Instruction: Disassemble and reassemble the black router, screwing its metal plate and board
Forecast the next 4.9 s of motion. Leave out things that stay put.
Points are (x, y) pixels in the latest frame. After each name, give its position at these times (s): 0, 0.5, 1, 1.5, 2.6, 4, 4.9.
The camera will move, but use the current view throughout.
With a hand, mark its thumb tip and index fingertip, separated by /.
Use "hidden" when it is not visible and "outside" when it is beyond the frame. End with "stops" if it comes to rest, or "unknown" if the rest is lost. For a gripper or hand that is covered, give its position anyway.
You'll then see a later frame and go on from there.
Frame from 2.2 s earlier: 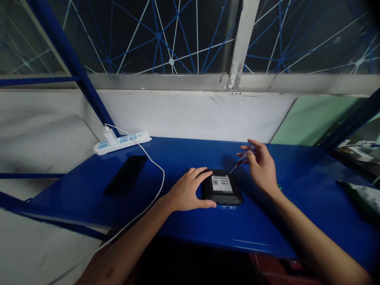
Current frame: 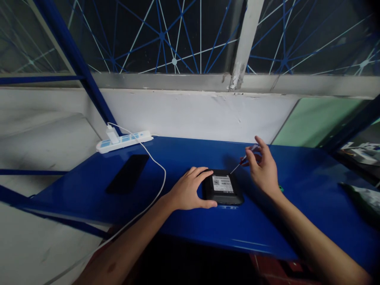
black router cover with label and metal plate: (224, 187) (219, 181) stops
small red and clear screwdriver: (242, 161) (241, 167) stops
left hand: (217, 208)/(214, 172) (214, 199)/(211, 168) stops
right hand: (247, 151)/(253, 137) (242, 154)/(246, 142) (241, 156)/(241, 147) (240, 155)/(242, 149) (244, 153)/(241, 148) (249, 152)/(243, 148) (252, 150)/(243, 150)

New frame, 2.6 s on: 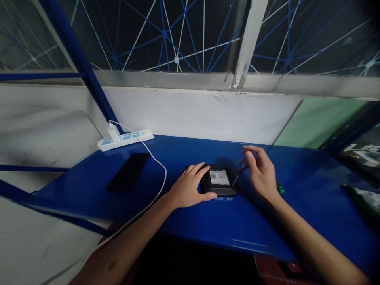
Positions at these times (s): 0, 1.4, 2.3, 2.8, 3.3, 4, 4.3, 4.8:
small red and clear screwdriver: (242, 169) (242, 168) (243, 168) (243, 169) (241, 169) (228, 172) (226, 173) (225, 174)
left hand: (217, 198)/(211, 167) (218, 198)/(211, 167) (218, 197)/(211, 167) (217, 197)/(211, 167) (217, 198)/(210, 167) (219, 206)/(214, 172) stops
right hand: (246, 153)/(243, 148) (251, 152)/(245, 148) (254, 150)/(245, 150) (254, 151)/(246, 149) (240, 156)/(241, 146) (232, 163)/(237, 149) (229, 166)/(234, 153) (233, 163)/(233, 161)

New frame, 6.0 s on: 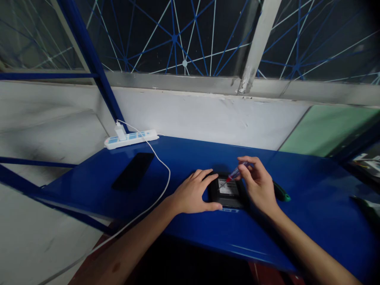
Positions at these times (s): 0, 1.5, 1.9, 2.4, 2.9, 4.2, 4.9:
small red and clear screwdriver: (232, 177) (231, 178) (231, 177) (231, 176) (231, 175) (246, 182) (246, 182)
green and black screwdriver: (280, 192) (280, 192) (280, 192) (280, 192) (280, 192) hidden (276, 181)
left hand: (223, 210)/(220, 175) (223, 211)/(219, 175) (223, 211)/(219, 175) (223, 211)/(219, 175) (223, 211)/(221, 179) (214, 209)/(215, 179) (216, 210)/(215, 179)
right hand: (239, 166)/(238, 160) (239, 165)/(237, 160) (240, 164)/(239, 157) (240, 165)/(238, 157) (234, 169)/(239, 152) (252, 163)/(254, 161) (277, 184)/(283, 182)

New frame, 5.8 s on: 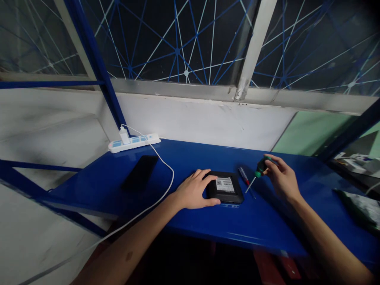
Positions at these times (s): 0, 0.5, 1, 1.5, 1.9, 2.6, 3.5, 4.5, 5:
green and black screwdriver: (261, 169) (261, 169) (266, 170) (277, 181) (271, 180) (280, 213) (274, 211) (270, 200) (291, 191)
left hand: (220, 205)/(217, 178) (220, 205)/(217, 178) (220, 205)/(217, 178) (220, 204)/(217, 178) (220, 203)/(216, 177) (220, 206)/(214, 171) stops
right hand: (264, 161)/(264, 156) (265, 162)/(264, 156) (273, 165)/(275, 156) (286, 183)/(292, 171) (275, 182)/(284, 173) (285, 220)/(286, 210) (275, 217)/(272, 205) (270, 205)/(265, 196) (292, 195)/(299, 194)

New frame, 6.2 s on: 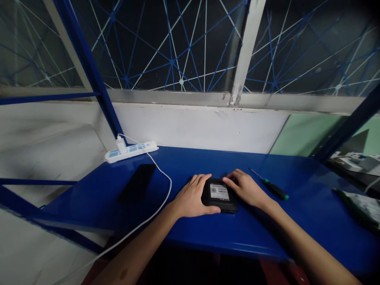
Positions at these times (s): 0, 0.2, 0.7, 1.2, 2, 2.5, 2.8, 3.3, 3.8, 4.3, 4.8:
black router cover with label and metal plate: (219, 195) (219, 195) (220, 196) (217, 189) (231, 178) (230, 180) (229, 180) (233, 184) (228, 173) (228, 173) (224, 173)
router base with green circuit board: hidden hidden hidden hidden (223, 198) (195, 187) (199, 185) (194, 185) stops
left hand: (219, 213)/(213, 175) (218, 214)/(213, 175) (216, 216)/(214, 176) (214, 209)/(205, 172) (219, 215)/(213, 175) (187, 202)/(192, 168) (200, 197)/(203, 169) (230, 203)/(238, 170) (230, 193)/(235, 157) (232, 193)/(227, 154) (221, 184)/(215, 157)
right hand: (223, 177)/(226, 182) (223, 172)/(227, 184) (222, 172)/(227, 183) (225, 216)/(218, 171) (236, 195)/(235, 159) (236, 197)/(234, 161) (235, 199)/(233, 162) (235, 204)/(232, 162) (232, 203)/(240, 155) (230, 199)/(233, 157) (228, 193)/(235, 159)

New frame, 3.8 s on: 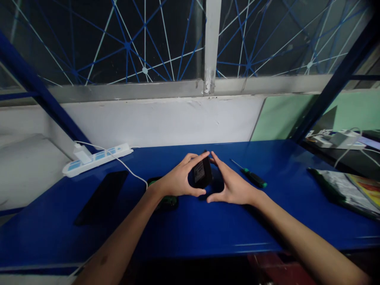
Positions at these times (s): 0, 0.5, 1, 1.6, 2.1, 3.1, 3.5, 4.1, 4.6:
black router cover with label and metal plate: (202, 172) (203, 171) (202, 171) (200, 175) (201, 190) (210, 202) stops
left hand: (205, 193)/(209, 153) (208, 193)/(201, 150) (198, 184)/(193, 154) (196, 193)/(193, 155) (199, 214)/(191, 170) (210, 228)/(203, 184) (209, 227)/(205, 185) stops
right hand: (209, 204)/(214, 150) (207, 199)/(209, 153) (207, 191)/(213, 153) (212, 185)/(210, 154) (218, 172)/(218, 167) (222, 163)/(221, 151) (221, 166)/(218, 154) (219, 168)/(217, 156) (217, 168)/(215, 158)

